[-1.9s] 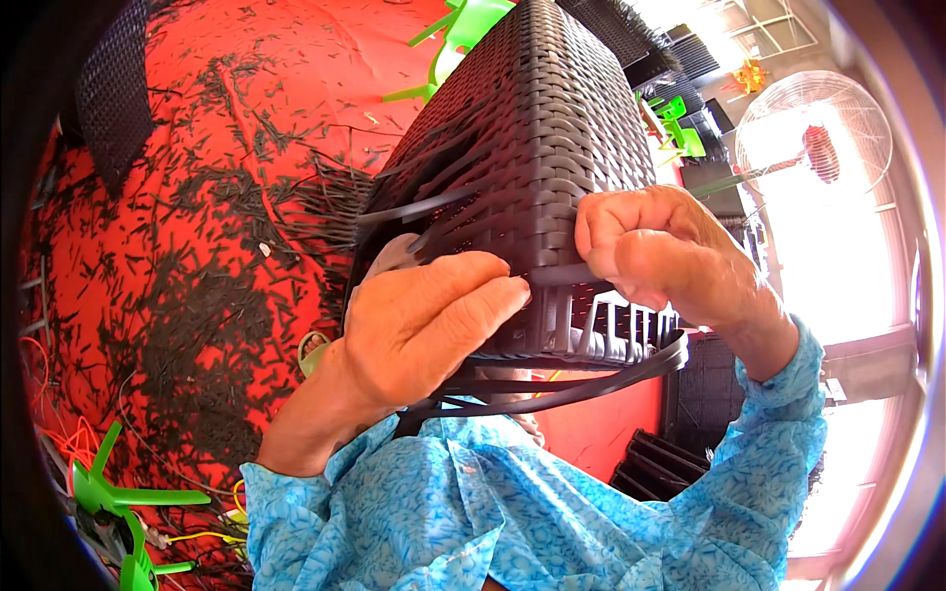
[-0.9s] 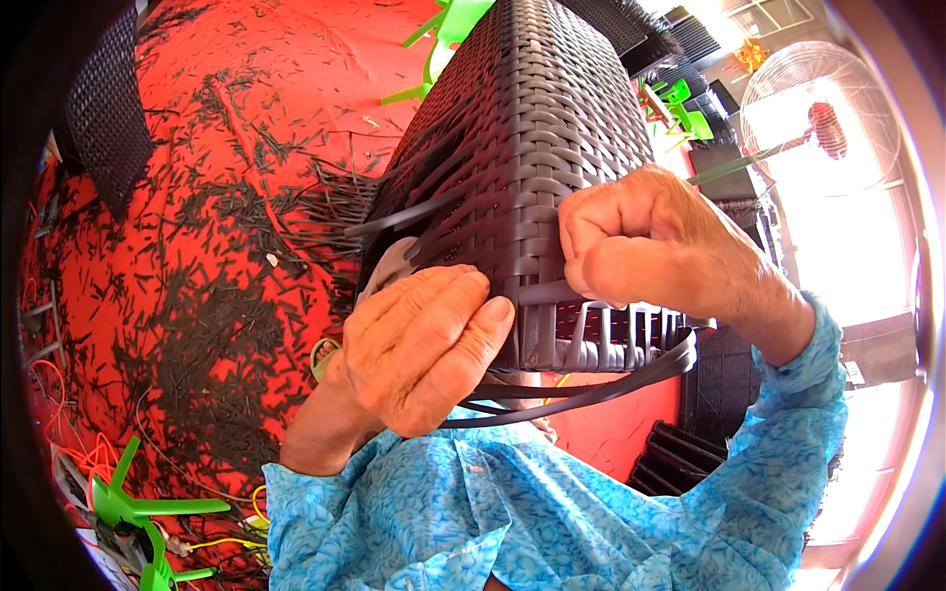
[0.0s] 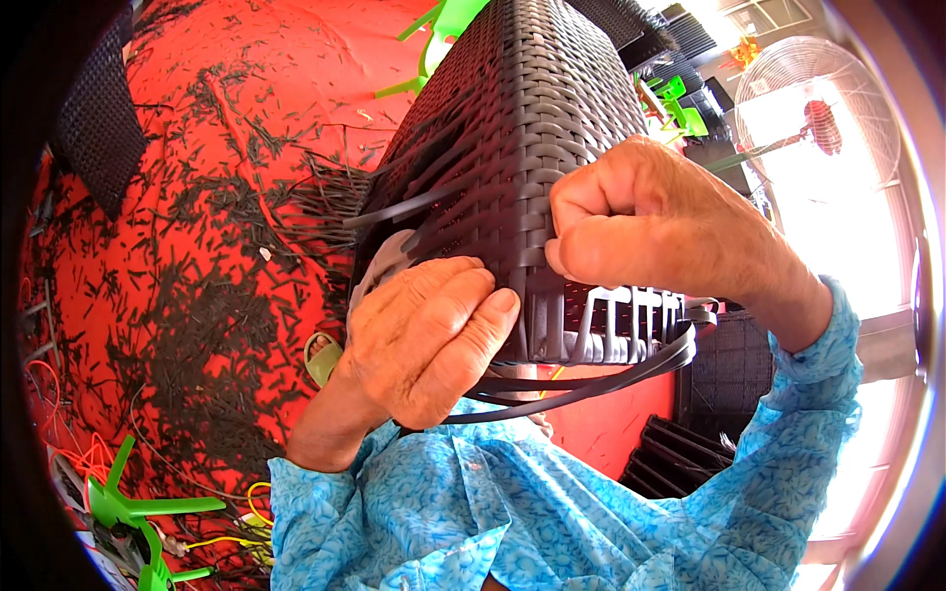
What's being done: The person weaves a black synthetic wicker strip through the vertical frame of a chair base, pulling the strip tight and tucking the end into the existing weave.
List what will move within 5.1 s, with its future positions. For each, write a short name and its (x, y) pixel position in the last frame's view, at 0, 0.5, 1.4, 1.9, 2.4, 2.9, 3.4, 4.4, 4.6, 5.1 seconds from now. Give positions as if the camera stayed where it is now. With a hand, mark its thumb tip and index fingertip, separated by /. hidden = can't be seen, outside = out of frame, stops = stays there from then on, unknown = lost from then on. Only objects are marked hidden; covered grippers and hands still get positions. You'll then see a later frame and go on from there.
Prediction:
black woven wicker chair base: (517, 163) (515, 167) (520, 172) (513, 174) (523, 173) (531, 173) (541, 166) (589, 188) (608, 188) (611, 199)
black synthetic wicker strip: (544, 278) (525, 281) (547, 276) (547, 274) (553, 284) (485, 302) (453, 294) (316, 301) (400, 299) (448, 290)
left hand: (501, 318)/(502, 288) (500, 304)/(507, 289) (476, 274)/(486, 267) (489, 316)/(497, 273) (503, 321)/(504, 293) (450, 333)/(437, 308) (437, 258)/(404, 312) (202, 264)/(203, 258) (259, 246)/(246, 183) (506, 285)/(512, 199)
right hand: (569, 257)/(638, 259) (541, 263)/(619, 269) (559, 305)/(539, 257) (565, 273)/(555, 252) (573, 298)/(554, 256) (570, 320)/(532, 244) (571, 347)/(537, 236) (660, 319)/(666, 301) (664, 312)/(670, 295) (658, 337)/(660, 316)

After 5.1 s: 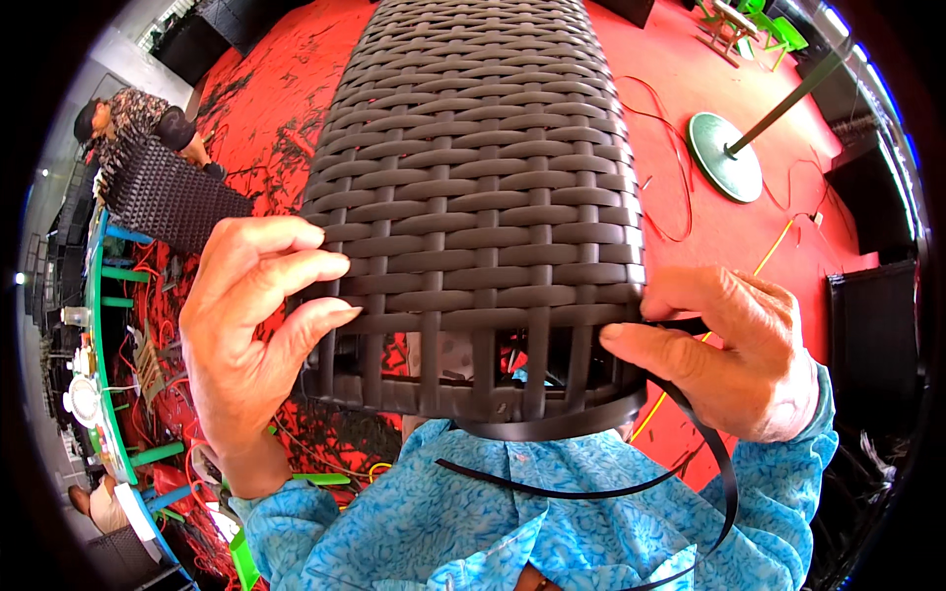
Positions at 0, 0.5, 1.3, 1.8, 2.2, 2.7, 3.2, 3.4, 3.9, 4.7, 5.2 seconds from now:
black woven wicker chair base: (476, 192) (461, 206) (417, 212) (408, 234) (398, 243) (368, 254) (360, 266) (369, 259) (370, 250) (383, 243) (385, 243)
black synthetic wicker strip: (384, 321) (455, 327) (456, 344) (456, 344) (471, 337) (418, 313) (302, 247) (283, 230) (237, 241) (380, 331) (351, 337)
left hand: (356, 329)/(330, 257) (400, 347)/(372, 273) (401, 353)/(394, 276) (406, 334)/(392, 289) (421, 341)/(406, 316) (384, 316)/(365, 297) (389, 362)/(378, 349) (406, 342)/(394, 325) (414, 349)/(413, 323) (428, 343)/(419, 316) (429, 341)/(425, 316)
right hand: (658, 360)/(627, 337) (565, 376)/(553, 264) (527, 385)/(457, 224) (490, 423)/(440, 264) (487, 430)/(441, 264) (427, 318)/(373, 294) (260, 302)/(284, 241) (238, 283)/(271, 224) (228, 296)/(226, 256) (340, 360)/(313, 321) (304, 355)/(270, 337)

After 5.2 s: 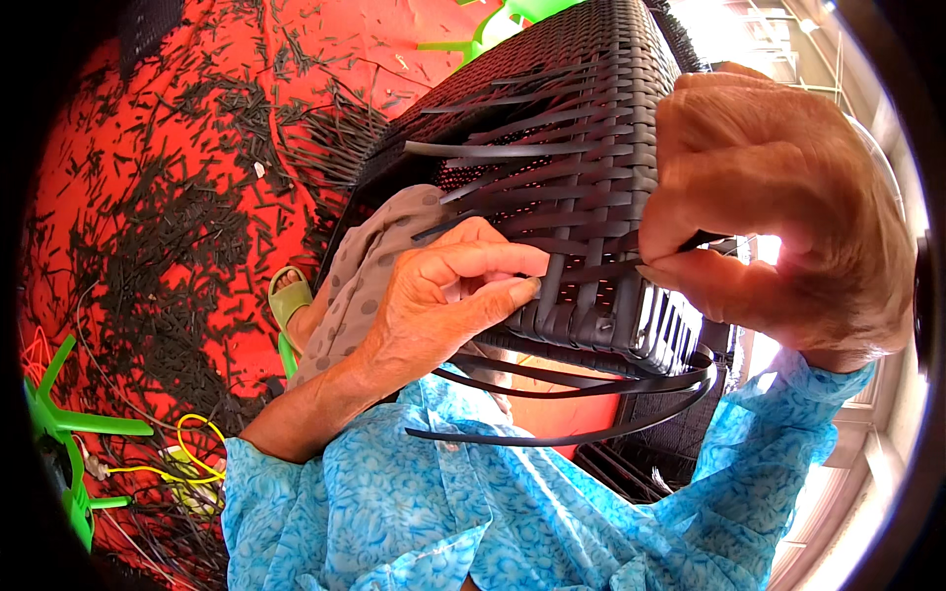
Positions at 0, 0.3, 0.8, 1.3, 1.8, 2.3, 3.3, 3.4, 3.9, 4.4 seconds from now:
black woven wicker chair base: (540, 170) (540, 173) (538, 163) (548, 165) (556, 169) (569, 161) (606, 165) (611, 164) (684, 182) (693, 199)
black synthetic wicker strip: (613, 266) (602, 267) (518, 210) (520, 217) (512, 217) (523, 226) hidden hidden hidden hidden
left hand: (528, 289)/(544, 263) (526, 287)/(546, 249) (526, 273)/(553, 241) (539, 281)/(563, 256) (555, 290)/(562, 278) (511, 263)/(498, 264) (571, 306)/(576, 243) (572, 308)/(583, 250) (574, 292)/(629, 254) (577, 308)/(627, 257)
right hand: (672, 276)/(687, 241) (679, 251)/(704, 231) (638, 240)/(651, 208) (642, 264)/(653, 239) (613, 290)/(637, 256) (570, 361)/(658, 184) (641, 344)/(652, 251) (641, 350)/(650, 253) (651, 352)/(660, 243) (648, 336)/(667, 253)

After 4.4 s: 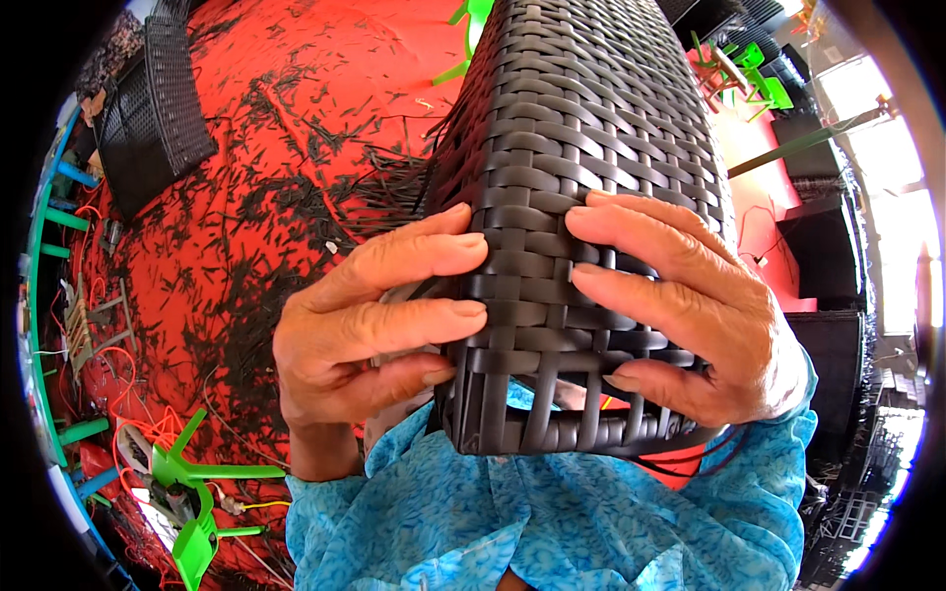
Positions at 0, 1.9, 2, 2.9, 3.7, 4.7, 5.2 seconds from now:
black woven wicker chair base: (576, 185) (648, 181) (646, 187) (643, 219) (777, 269) (720, 245) (724, 252)
black synthetic wicker strip: hidden hidden hidden (724, 354) (773, 287) (730, 331) (752, 275)
left hand: (457, 376)/(479, 316) (540, 327)/(486, 123) (541, 323)/(488, 124) (566, 283)/(552, 196) (808, 324)/(711, 374) (749, 370)/(684, 388) (791, 341)/(703, 384)
right hand: (620, 376)/(591, 271) (670, 317)/(700, 192) (668, 327)/(696, 202) (749, 368)/(725, 315) (691, 456)/(713, 390) (610, 436)/(650, 446) (615, 437)/(652, 444)

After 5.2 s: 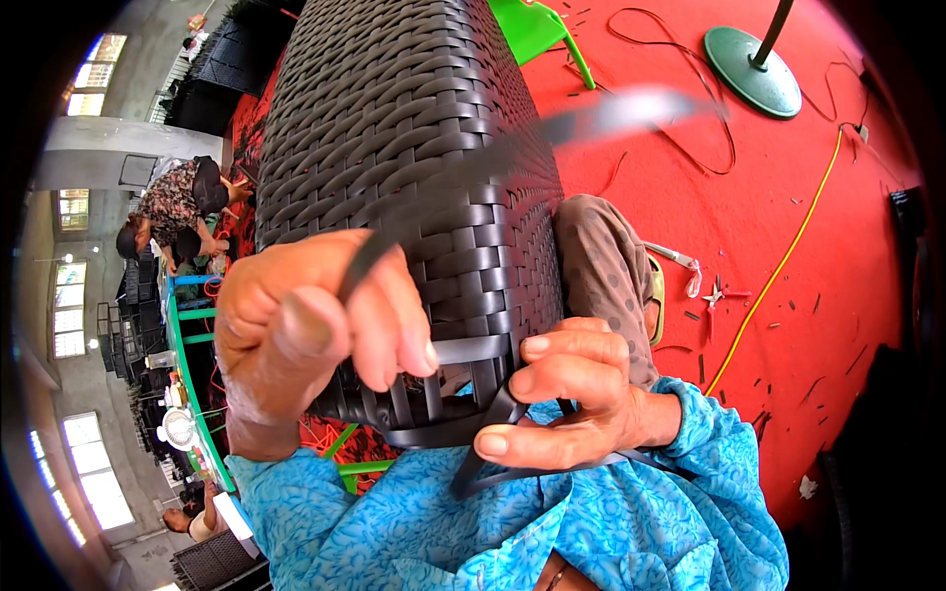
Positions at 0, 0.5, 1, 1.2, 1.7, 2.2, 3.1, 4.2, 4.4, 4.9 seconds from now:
black woven wicker chair base: (406, 192) (406, 191) (418, 191) (423, 200) (423, 200) (407, 193) (366, 218) (342, 211) (350, 198) (351, 210)
black synthetic wicker strip: (429, 199) (243, 255) (249, 310) (262, 331) (586, 277) (596, 288) (530, 186) (659, 181) (637, 233) (514, 314)
left hand: (337, 324)/(378, 375) (228, 318)/(300, 353) (201, 340)/(302, 354) (257, 389)/(305, 336) (371, 402)/(384, 313) (425, 349)/(415, 302) (419, 371)/(423, 318) (412, 363)/(394, 260) (412, 369)/(391, 330) (425, 361)/(427, 332)
right hand: (505, 421)/(473, 437) (501, 419)/(468, 439) (510, 438)/(491, 425) (575, 344)/(535, 278) (603, 234)/(568, 196) (689, 207)/(649, 159) (812, 115)/(773, 19) unknown

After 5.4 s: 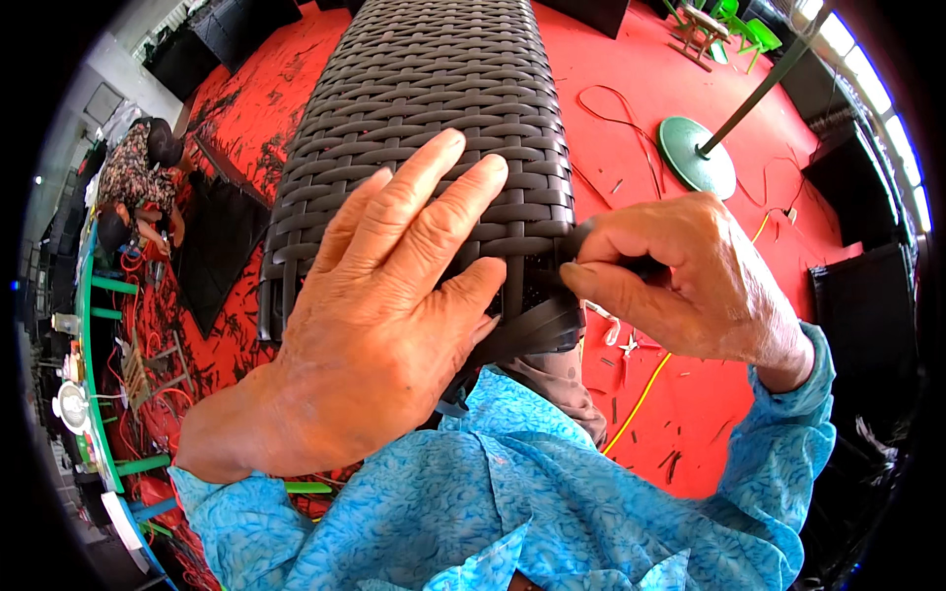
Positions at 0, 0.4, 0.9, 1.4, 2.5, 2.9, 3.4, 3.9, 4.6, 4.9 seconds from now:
black woven wicker chair base: (429, 155) (433, 155) (413, 138) (409, 118) (417, 142) (420, 158) (416, 167) (420, 167) (425, 164) (402, 162)
black synthetic wicker strip: (573, 248) (577, 270) (565, 239) (617, 231) (412, 281) (485, 283) (479, 288) (501, 278) (485, 276) (437, 268)
left hand: (463, 311)/(475, 267) (461, 306)/(474, 258) (471, 290)/(492, 256) (497, 286)/(489, 268) (376, 310)/(356, 281) (417, 311)/(407, 280) (400, 303)/(411, 278) (419, 311)/(416, 281) (415, 294)/(411, 277) (365, 270)/(357, 267)
right hand: (585, 277)/(613, 282) (612, 267)/(621, 278) (592, 259)/(611, 263) (620, 271)/(635, 254) (460, 271)/(484, 264) (516, 284)/(559, 280) (507, 292)/(536, 277) (529, 283)/(549, 270) (519, 271)/(539, 263) (535, 272)/(510, 227)

